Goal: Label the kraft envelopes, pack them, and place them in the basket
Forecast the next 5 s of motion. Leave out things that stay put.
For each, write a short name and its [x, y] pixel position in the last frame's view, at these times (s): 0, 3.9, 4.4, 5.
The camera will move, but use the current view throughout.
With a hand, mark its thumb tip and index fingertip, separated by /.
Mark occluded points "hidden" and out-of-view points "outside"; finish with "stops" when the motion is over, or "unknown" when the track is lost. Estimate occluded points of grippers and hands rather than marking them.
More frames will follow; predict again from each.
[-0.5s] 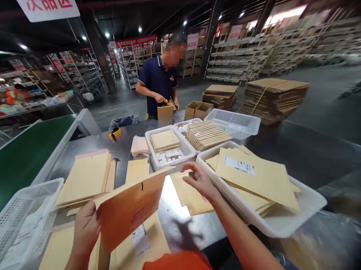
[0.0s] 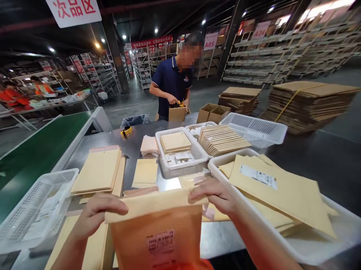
labeled kraft envelope: [158, 232] [275, 193] stops
labeled kraft envelope: hidden [166, 195] [163, 214] [138, 219]
left hand: [116, 207]/[124, 209] [156, 203]/[157, 209] unknown
right hand: [202, 194]/[190, 201] [199, 192]/[197, 180] [191, 179]/[196, 175] [248, 176]/[249, 184]

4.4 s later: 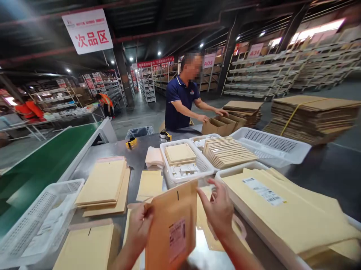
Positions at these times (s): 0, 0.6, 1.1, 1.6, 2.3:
labeled kraft envelope: [171, 227] [146, 232] [165, 237] [172, 244] [149, 218]
white adhesive backing strip: hidden [248, 206] [226, 228] [230, 227] [223, 228]
right hand: [197, 191]/[203, 187] [255, 190]/[257, 199] [204, 198]/[195, 196] [224, 209]/[210, 209] [191, 198]/[195, 203]

